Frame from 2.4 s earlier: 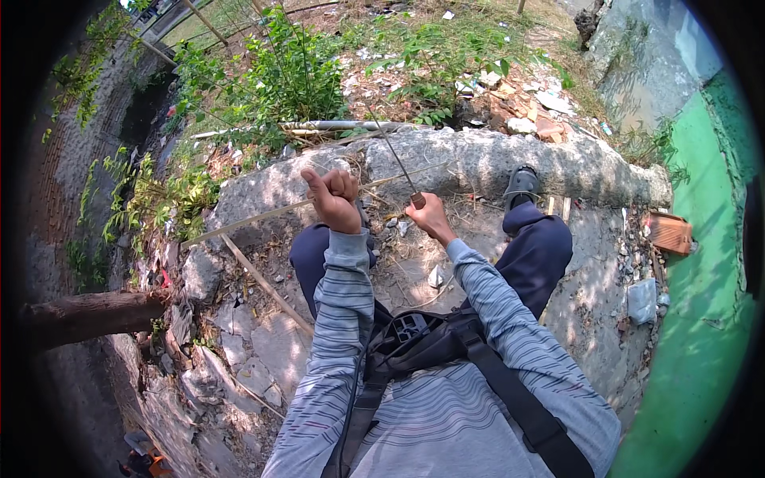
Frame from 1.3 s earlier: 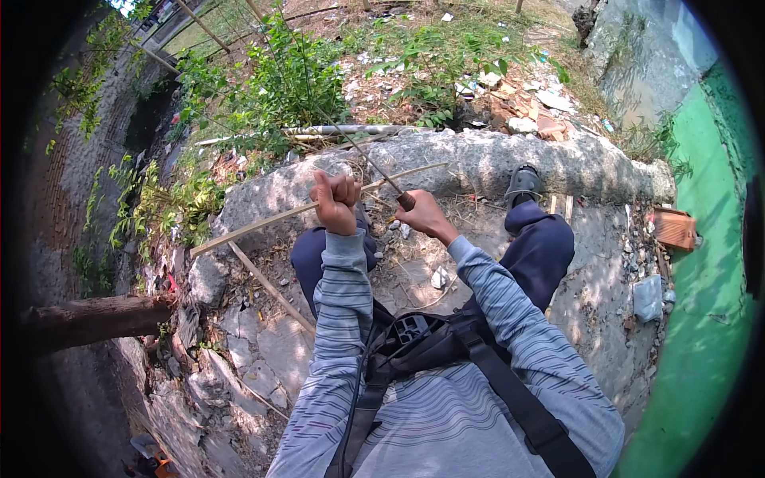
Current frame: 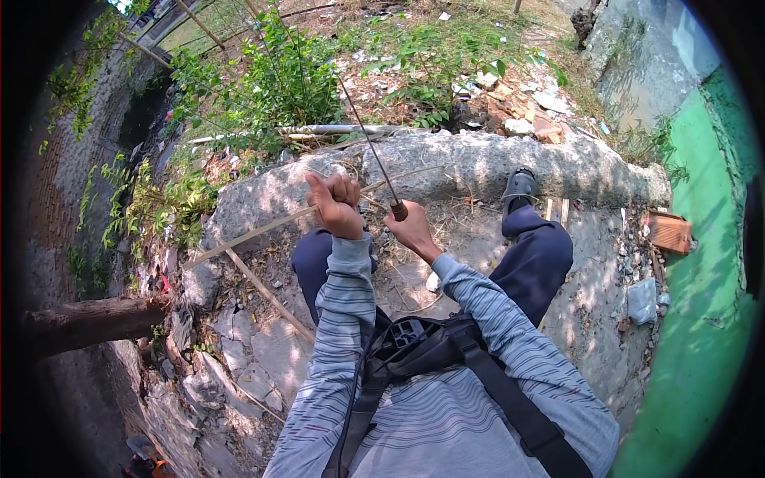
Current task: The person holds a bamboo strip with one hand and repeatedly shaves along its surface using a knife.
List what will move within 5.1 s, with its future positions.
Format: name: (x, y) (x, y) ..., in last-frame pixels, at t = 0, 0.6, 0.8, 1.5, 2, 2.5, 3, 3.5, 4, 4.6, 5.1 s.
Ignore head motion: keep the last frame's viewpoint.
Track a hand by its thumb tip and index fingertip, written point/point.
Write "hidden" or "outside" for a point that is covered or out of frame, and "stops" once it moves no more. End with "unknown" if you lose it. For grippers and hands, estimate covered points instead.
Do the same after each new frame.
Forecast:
long thin bamboo strip: (313, 209) (316, 213) (316, 213) (314, 216) (317, 213) (318, 212) (316, 210) (325, 144) (312, 165) stops
long knife with dark handle: (382, 171) (380, 174) (391, 176) (384, 177) (402, 183) (418, 179) (399, 177) (418, 179) (395, 183) (401, 179) (410, 178)
left hand: (306, 176)/(332, 204) (307, 181)/(332, 209) (311, 179)/(332, 210) (313, 181)/(330, 211) (323, 180)/(332, 211) (326, 178)/(336, 209) (315, 173)/(330, 204) (333, 110)/(352, 149) (300, 136)/(332, 165) (306, 138)/(332, 170) (309, 134)/(333, 169)
right hand: (388, 216)/(398, 218) (398, 217)/(407, 218) (404, 217)/(412, 218) (399, 220)/(408, 222) (414, 216)/(422, 217) (423, 215)/(430, 217) (408, 217)/(416, 220) (418, 224)/(428, 234) (411, 206)/(409, 230) (413, 199)/(412, 227) (417, 199)/(419, 221)

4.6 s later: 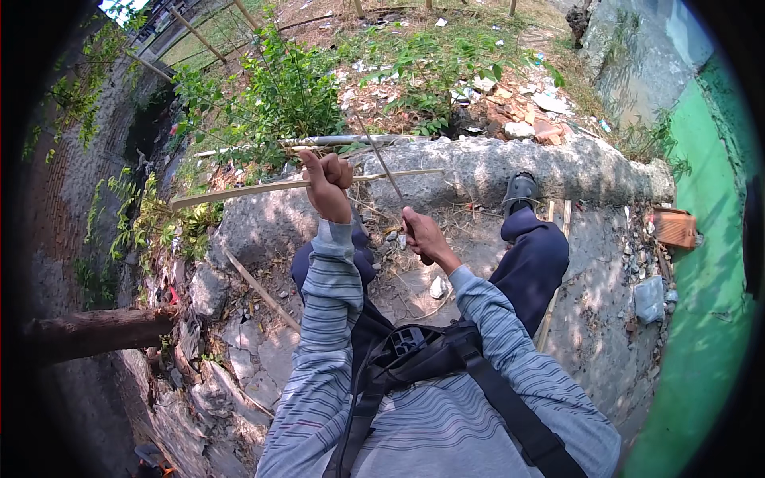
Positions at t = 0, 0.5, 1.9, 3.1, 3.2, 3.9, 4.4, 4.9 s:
long thin bamboo strip: (307, 183) (309, 180) (321, 189) (318, 182) (320, 181) (319, 185) (314, 184) (308, 188)
long knife with dark handle: (396, 189) (405, 188) (427, 186) (428, 190) (433, 189) (450, 210) (432, 198) (432, 200)
left hand: (297, 154)/(325, 184) (300, 150)/(326, 182) (334, 152)/(343, 189) (325, 146)/(337, 183) (326, 145)/(339, 183) (329, 147)/(339, 186) (322, 145)/(333, 183) (317, 148)/(329, 184)
right hand: (408, 207)/(409, 235) (412, 208)/(416, 229) (428, 224)/(433, 231) (428, 229)/(435, 233) (431, 230)/(438, 234) (441, 233)/(446, 238) (432, 235)/(440, 239) (435, 236)/(441, 239)

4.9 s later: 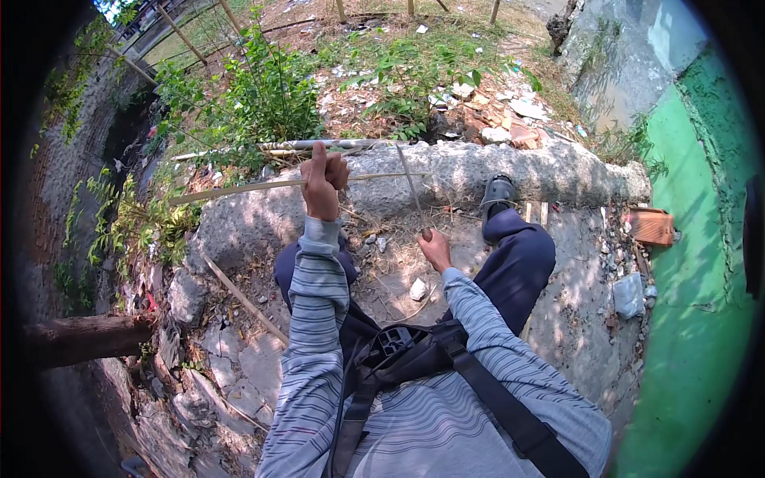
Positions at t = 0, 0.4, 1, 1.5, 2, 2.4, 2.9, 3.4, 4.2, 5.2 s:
long thin bamboo strip: (300, 183) (305, 180) (304, 177) (305, 179) (306, 180) (309, 180) (317, 188) (318, 188) (324, 185) (316, 185)
long knife with dark handle: (416, 201) (434, 216) (438, 214) (397, 177) (383, 176) (382, 175) (374, 169) (367, 168) (392, 182) (373, 167)
left hand: (311, 142)/(320, 180) (317, 140)/(324, 178) (319, 138)/(328, 175) (314, 141)/(331, 173) (314, 144)/(330, 174) (320, 144)/(336, 174) (333, 153)/(342, 188) (328, 152)/(339, 188) (332, 149)/(344, 186) (313, 149)/(337, 182)
right hand: (419, 237)/(424, 240) (428, 236)/(432, 244) (434, 232)/(435, 238) (399, 217)/(406, 223) (388, 218)/(397, 223) (387, 217)/(395, 221) (377, 219)/(386, 223) (372, 218)/(383, 224) (386, 212)/(394, 216) (374, 213)/(384, 217)

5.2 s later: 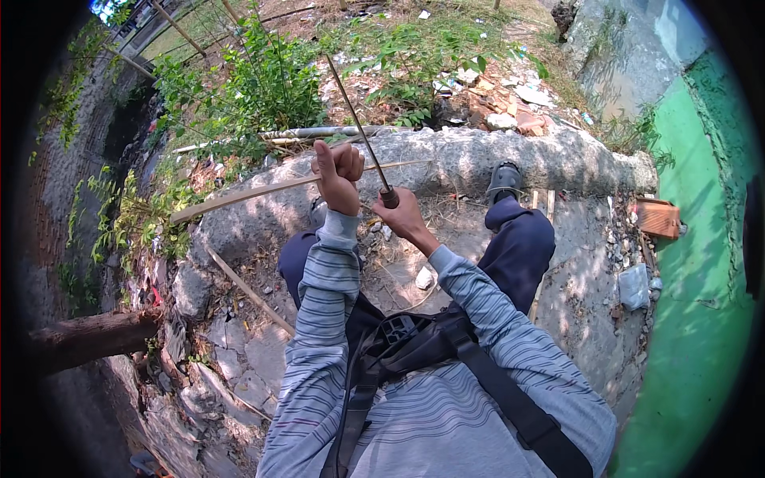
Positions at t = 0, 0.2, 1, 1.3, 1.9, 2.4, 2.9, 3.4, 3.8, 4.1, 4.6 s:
long thin bamboo strip: (314, 179) (312, 179) (303, 187) (303, 190) (312, 188) (316, 187) (315, 185) (317, 188) stops
long knife with dark handle: (373, 158) (385, 160) (372, 166) (360, 166) (366, 160) (368, 163) (370, 163) (369, 162) (363, 162) (371, 161) (384, 161)
left hand: (310, 142)/(336, 175) (315, 140)/(337, 171) (324, 151)/(331, 179) (322, 152)/(332, 180) (328, 150)/(340, 181) (332, 152)/(339, 181) (329, 150)/(338, 179) (343, 157)/(340, 181) (348, 164)/(339, 186) (353, 165)/(341, 185) (357, 164)/(344, 184)
right hand: (376, 204)/(386, 208) (383, 203)/(391, 208) (397, 182)/(383, 216) (374, 204)/(381, 220) (378, 213)/(387, 213) (379, 212)/(387, 210) (379, 211)/(388, 212) (382, 214)/(393, 214) stops

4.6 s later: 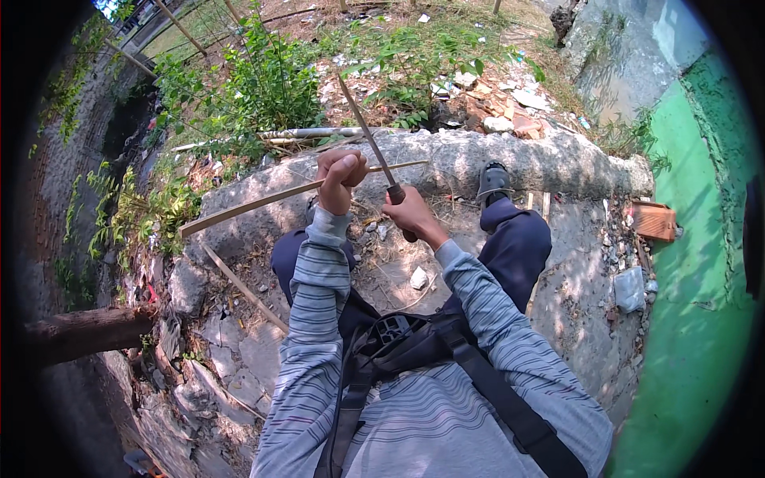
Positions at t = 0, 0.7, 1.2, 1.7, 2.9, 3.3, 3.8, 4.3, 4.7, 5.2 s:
long knife with dark handle: (380, 159) (372, 156) (404, 163) (373, 154) (372, 156) (366, 153) (376, 156) stops
left hand: (353, 158)/(340, 179) (348, 149)/(339, 177) (341, 146)/(339, 172) (316, 141)/(346, 176) (331, 143)/(342, 180) (339, 144)/(344, 181) (347, 145)/(349, 179) (336, 139)/(346, 173) (315, 140)/(343, 172) (307, 143)/(342, 173)
right hand: (382, 208)/(394, 209) (380, 204)/(388, 207) (398, 207)/(404, 208) (381, 207)/(392, 209) (381, 205)/(392, 207) (379, 207)/(391, 210) (379, 208)/(388, 206) (379, 206)/(387, 209) (371, 203)/(381, 208) (369, 198)/(378, 206)

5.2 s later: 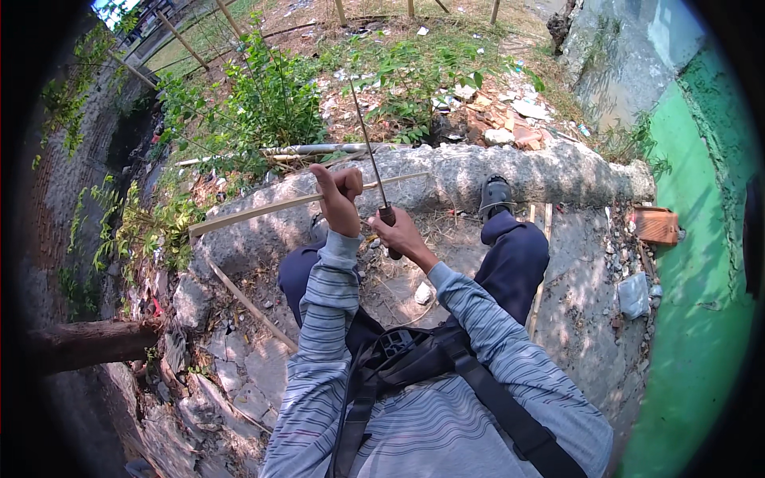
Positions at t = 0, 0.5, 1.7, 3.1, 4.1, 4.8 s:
long knife with dark handle: (375, 174) (372, 176) (364, 180) (384, 179) (422, 203) (424, 202)
left hand: (307, 169)/(342, 197) (306, 168)/(338, 197) (306, 168)/(337, 200) (333, 163)/(350, 203) stops
right hand: (369, 219)/(379, 226) (369, 219)/(380, 226) (375, 225)/(387, 227) (385, 227)/(395, 230) (415, 231)/(420, 234) (421, 231)/(427, 234)

